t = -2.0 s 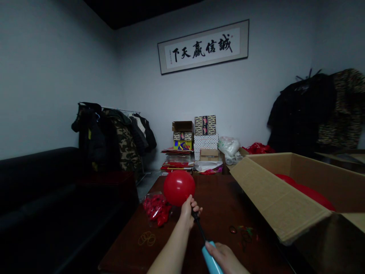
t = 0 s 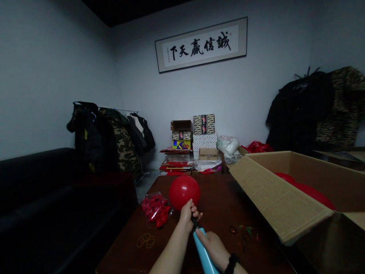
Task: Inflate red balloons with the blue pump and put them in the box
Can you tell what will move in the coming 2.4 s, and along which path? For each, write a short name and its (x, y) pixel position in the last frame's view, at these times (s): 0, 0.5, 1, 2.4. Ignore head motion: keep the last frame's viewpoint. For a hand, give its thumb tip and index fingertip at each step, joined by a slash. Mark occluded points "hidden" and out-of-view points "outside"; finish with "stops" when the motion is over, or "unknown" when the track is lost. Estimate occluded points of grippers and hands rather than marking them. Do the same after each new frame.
inflated red balloon: (184, 192) (167, 188) (178, 188) (177, 190)
blue hand pump: (203, 247) (209, 264) (209, 254) (207, 260)
left hand: (191, 199)/(191, 206) (183, 194)/(181, 201) (192, 197)/(191, 205) (188, 196)/(188, 203)

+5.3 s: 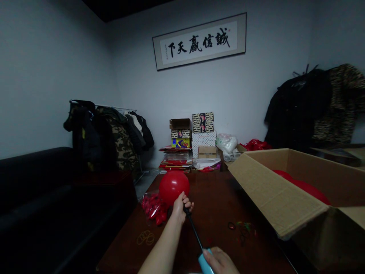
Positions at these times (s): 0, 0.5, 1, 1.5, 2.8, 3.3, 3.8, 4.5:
inflated red balloon: (174, 187) (182, 196) (171, 187) (176, 188) (165, 187) (172, 178) (181, 193) (165, 192)
blue hand pump: (205, 260) (203, 249) (207, 263) (207, 261) (215, 256) (208, 228) (208, 240) (214, 256)
left hand: (185, 192)/(184, 199) (194, 202)/(194, 210) (184, 193)/(183, 200) (187, 195)/(186, 203) (181, 186)/(180, 194) (193, 186)/(192, 195) (192, 189)/(192, 200) (181, 183)/(180, 193)
right hand: (204, 248)/(203, 263) (199, 228)/(203, 249) unknown

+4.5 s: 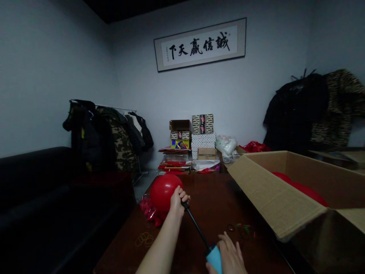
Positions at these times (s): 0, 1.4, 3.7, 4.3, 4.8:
inflated red balloon: (165, 193) (165, 187) (181, 193) (176, 191) (186, 186)
blue hand pump: (214, 258) (215, 261) (204, 244) (207, 255) (209, 250)
left hand: (181, 184)/(180, 194) (187, 184)/(186, 193) (196, 192)/(194, 202) (184, 189)/(181, 196) (192, 193)/(188, 203)
right hand: (210, 265)/(215, 246) (212, 268)/(211, 246) (203, 224)/(193, 240) unknown

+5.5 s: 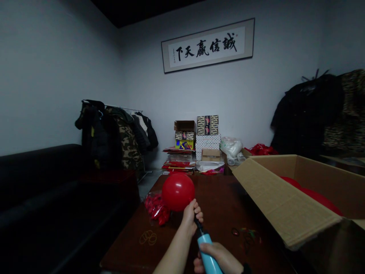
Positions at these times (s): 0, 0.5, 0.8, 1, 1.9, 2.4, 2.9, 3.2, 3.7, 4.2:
inflated red balloon: (178, 191) (169, 190) (184, 179) (185, 179) (180, 191) (186, 195) (176, 192) (184, 189) (175, 185) (174, 187)
blue hand pump: (207, 252) (214, 256) (214, 259) (216, 255) (205, 231) (206, 251) (209, 255) (203, 234) (203, 242) (210, 253)
left hand: (196, 199)/(195, 207) (186, 189)/(183, 197) (191, 187)/(188, 196) (189, 188)/(188, 197) (197, 197)/(196, 204) (191, 198)/(191, 206) (189, 195)/(188, 202) (195, 197)/(194, 205) (188, 191)/(187, 197) (187, 188)/(185, 195)
right hand: (201, 243)/(200, 255) (213, 250)/(207, 259) unknown

